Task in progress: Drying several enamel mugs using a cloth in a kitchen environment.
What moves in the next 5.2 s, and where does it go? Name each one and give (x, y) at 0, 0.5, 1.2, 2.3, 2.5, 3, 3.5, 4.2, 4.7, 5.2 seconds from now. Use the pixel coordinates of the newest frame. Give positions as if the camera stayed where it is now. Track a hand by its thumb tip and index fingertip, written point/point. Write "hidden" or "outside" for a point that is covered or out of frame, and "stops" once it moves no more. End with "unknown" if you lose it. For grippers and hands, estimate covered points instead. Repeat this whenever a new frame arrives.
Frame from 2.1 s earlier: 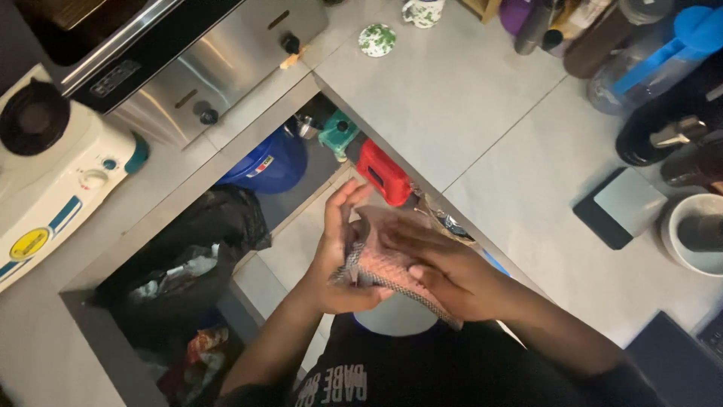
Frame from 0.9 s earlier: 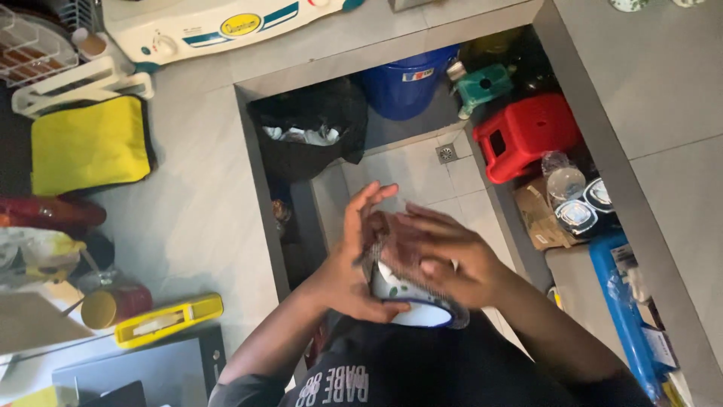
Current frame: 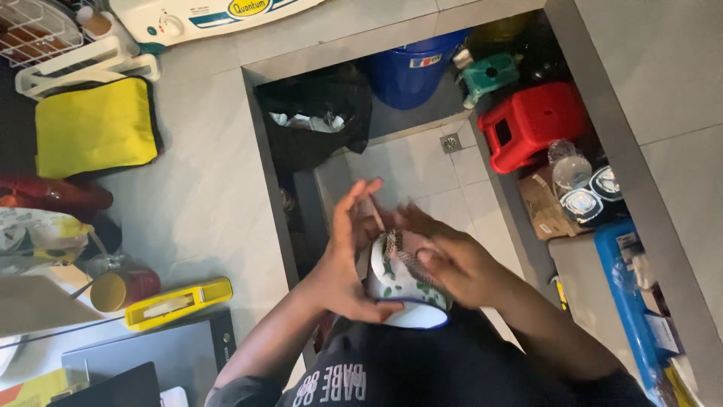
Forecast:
white enamel mug with green floral pattern and blue rim: (407, 283) (381, 283) (381, 302) (438, 390) (449, 389) (408, 363) (411, 365) (406, 325) (394, 269) (373, 198)
pink cloth with dark edging: (411, 249) (388, 248) (400, 257) (469, 381) (482, 353) (435, 347) (432, 374) (470, 350) (447, 286) (424, 205)
left hand: (398, 308)/(357, 179) (373, 288)/(356, 172) (379, 325)/(357, 196) outside/(459, 295) (426, 406)/(433, 265) (408, 387)/(404, 232) (414, 391)/(419, 258) (394, 311)/(409, 276) (382, 313)/(372, 225) (360, 220)/(348, 159)
right hand: (422, 254)/(402, 224) (404, 298)/(382, 277) (412, 288)/(399, 288) outside/(450, 370) (464, 392)/(447, 346) outside/(416, 406) outside/(444, 364) (454, 285)/(424, 251) (416, 263)/(408, 203) (406, 251)/(408, 196)

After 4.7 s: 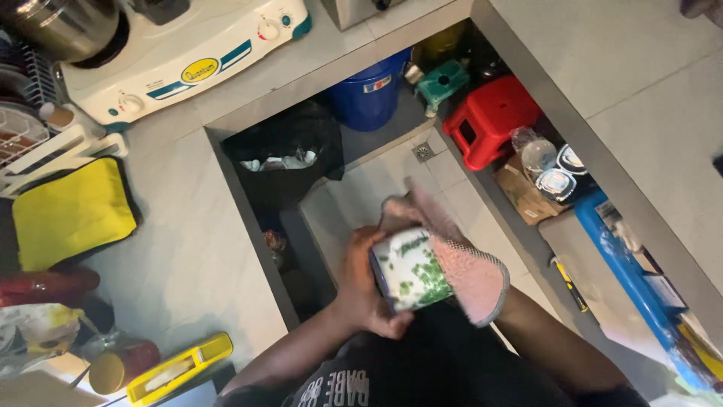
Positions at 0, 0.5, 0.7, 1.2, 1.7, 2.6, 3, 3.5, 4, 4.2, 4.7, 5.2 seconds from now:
white enamel mug with green floral pattern and blue rim: (411, 269) (371, 208) (396, 192) (342, 204) (349, 222) (331, 196) (301, 114) (305, 131) (304, 115) (283, 125) (277, 130) (277, 122)
pink cloth with dark edging: (465, 269) (421, 200) (427, 158) (373, 155) (326, 156) (304, 150) (268, 118) (267, 102) (282, 60) (258, 83) (253, 107) (245, 80)
left hand: (412, 316)/(378, 234) (367, 231)/(337, 180) (392, 223)/(359, 168) (332, 217)/(320, 181) (366, 219)/(302, 215) (352, 202)/(283, 224) (313, 118)/(238, 128) (312, 125)/(252, 147) (308, 115)/(248, 147) (297, 106)/(235, 140) (288, 106)/(246, 156) (294, 92)/(253, 144)
right hand: (432, 255)/(404, 204) (417, 248)/(405, 195) (420, 208)/(406, 171) (387, 153)/(355, 148) (382, 153)/(309, 165) (314, 138)/(296, 159) (294, 92)/(255, 95) (297, 82)/(258, 94) (265, 60)/(236, 94) (321, 69)/(280, 69) (276, 90)/(229, 96) (266, 65)/(228, 65)

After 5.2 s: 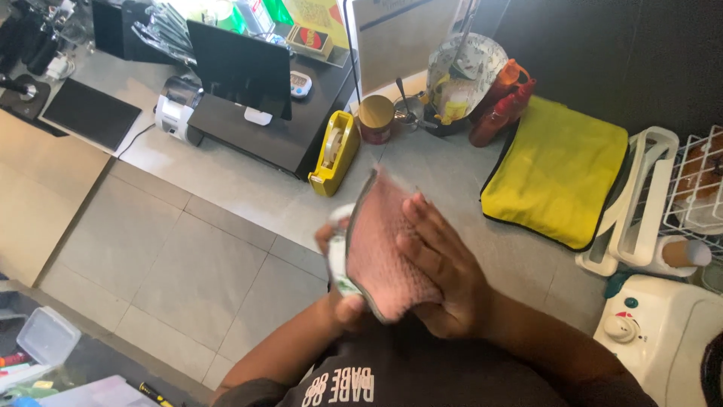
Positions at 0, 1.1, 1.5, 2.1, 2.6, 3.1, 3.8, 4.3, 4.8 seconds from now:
white enamel mug with green floral pattern and blue rim: (342, 258) (366, 265) (374, 268) (300, 243) (261, 191) (253, 204) (207, 211) (217, 220) (181, 177)
pink cloth with dark edging: (384, 249) (396, 249) (421, 268) (359, 268) (356, 213) (361, 218) (235, 206) (220, 225) (272, 216)
left hand: (359, 304)/(344, 221) (398, 279)/(399, 233) (380, 318)/(352, 209) (275, 285)/(318, 188) (237, 212)/(280, 142) (234, 258)/(264, 147) (180, 253)/(228, 162) (183, 198)/(259, 175) (158, 215)/(197, 126)
right hand: (408, 297)/(403, 238) (376, 315)/(360, 268) (439, 253)/(439, 258) (372, 269)/(365, 238) (358, 239)/(371, 237) (353, 240)/(375, 217) (247, 221)/(230, 190) (242, 226)/(236, 213) (275, 198)/(287, 192)

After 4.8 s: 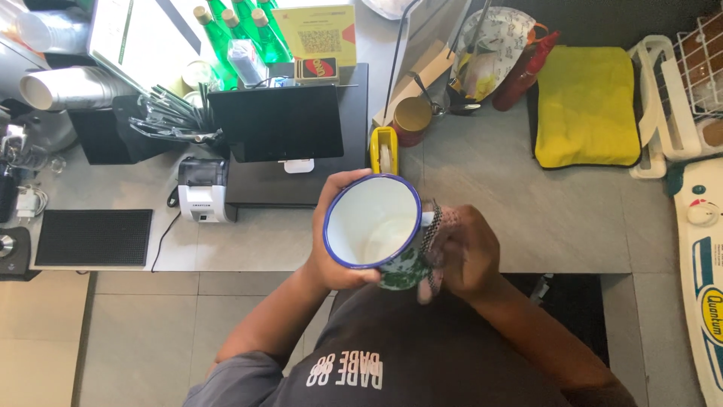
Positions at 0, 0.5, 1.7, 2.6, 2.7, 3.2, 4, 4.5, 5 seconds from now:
white enamel mug with green floral pattern and blue rim: (377, 228) (383, 237) (485, 221) (499, 196) (484, 192) (450, 185) outside outside outside
pink cloth with dark edging: (436, 249) (430, 243) (527, 233) (585, 173) (588, 164) (474, 216) outside outside outside
left hand: (378, 274)/(367, 171) (392, 291)/(388, 183) (478, 269)/(483, 171) (480, 213)/(489, 142) (453, 194)/(494, 141) (458, 219)/(479, 176) outside outside outside
right hand: (443, 231)/(441, 222) (451, 243)/(460, 229) (543, 243)/(542, 224) (573, 245)/(600, 177) (547, 242)/(581, 160) (416, 257)/(466, 205) outside outside outside

